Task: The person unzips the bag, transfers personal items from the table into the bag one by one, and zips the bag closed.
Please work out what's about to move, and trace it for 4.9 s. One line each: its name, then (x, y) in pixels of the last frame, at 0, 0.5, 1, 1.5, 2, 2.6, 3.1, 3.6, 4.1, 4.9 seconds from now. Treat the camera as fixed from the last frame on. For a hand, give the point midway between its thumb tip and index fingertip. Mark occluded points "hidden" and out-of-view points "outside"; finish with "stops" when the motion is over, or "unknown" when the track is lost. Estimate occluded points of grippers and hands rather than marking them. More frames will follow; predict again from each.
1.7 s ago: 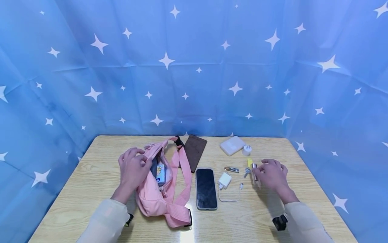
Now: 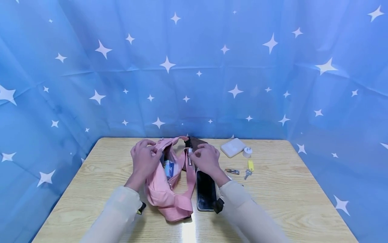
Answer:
pink waist bag: (166, 178) (164, 180) (161, 181) (161, 181) (161, 181) (160, 182) (158, 179) stops
small silver lipstick tube: (190, 157) (170, 161) hidden hidden hidden hidden hidden hidden hidden hidden
left hand: (165, 152) (163, 154) (162, 155) (161, 155) (160, 155) (156, 156) (150, 157) (145, 160) stops
right hand: (195, 156) (176, 161) (171, 164) (172, 167) (168, 166) (179, 169) (176, 161) (171, 159) (186, 157) (239, 162)

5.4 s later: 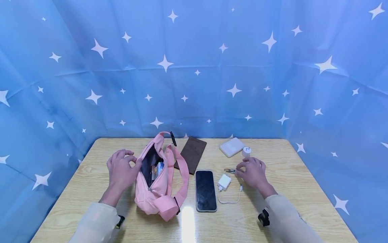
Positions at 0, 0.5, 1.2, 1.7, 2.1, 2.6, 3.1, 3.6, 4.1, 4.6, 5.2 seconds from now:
metal nail clipper: (231, 171) (231, 171) (230, 166) (219, 160) (195, 152) (168, 152) (160, 163) hidden hidden hidden hidden
right hand: (241, 170) (240, 173) (239, 168) (227, 161) (203, 153) (175, 153) (166, 161) (164, 168) (175, 154) (209, 154) (243, 160)

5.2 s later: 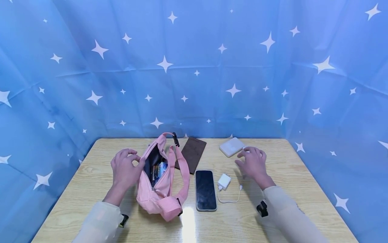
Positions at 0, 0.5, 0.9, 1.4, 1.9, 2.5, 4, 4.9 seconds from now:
key with yellow tag: (249, 169) (249, 169) (248, 168) (246, 167) (246, 166) (244, 165) (197, 144) (158, 153)
right hand: (242, 159) (255, 163) (254, 167) (255, 168) (256, 169) (253, 163) (205, 146) (167, 155)

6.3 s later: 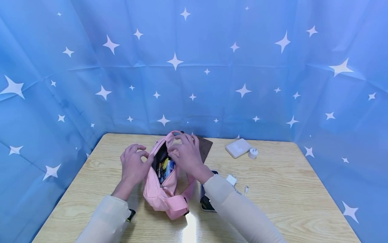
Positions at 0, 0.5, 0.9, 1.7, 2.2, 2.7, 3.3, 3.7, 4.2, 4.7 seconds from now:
white charger with cable: (231, 180) (231, 180) (231, 180) (231, 180) (231, 180) (233, 173) (233, 172) (233, 171) (230, 163) (225, 152)
right hand: (174, 153) (192, 149) (217, 148) (241, 163) (234, 182) (238, 171) (238, 172) (239, 174) (236, 166) (231, 155)

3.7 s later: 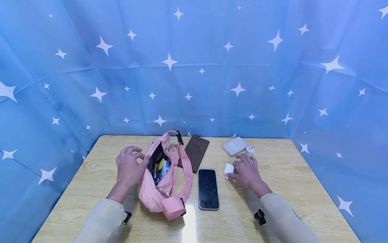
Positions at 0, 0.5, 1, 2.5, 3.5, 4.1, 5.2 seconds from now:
white charger with cable: (229, 169) (226, 161) (221, 151) (161, 129) (158, 158) (156, 164) (158, 162)
right hand: (235, 172) (233, 164) (227, 153) (168, 130) (166, 161) (165, 162) (208, 144)

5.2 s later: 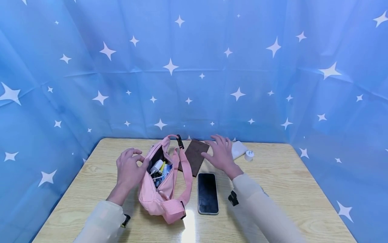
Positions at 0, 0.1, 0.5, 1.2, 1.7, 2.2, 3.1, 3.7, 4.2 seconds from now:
small round white container: (249, 155) (249, 155) (249, 155) (250, 155) (250, 156) (249, 156) (241, 155) (219, 153) (186, 149)
right hand: (208, 148) (216, 149) (240, 152) (257, 154) (256, 154) (255, 156) (247, 154) (224, 153) (191, 149)

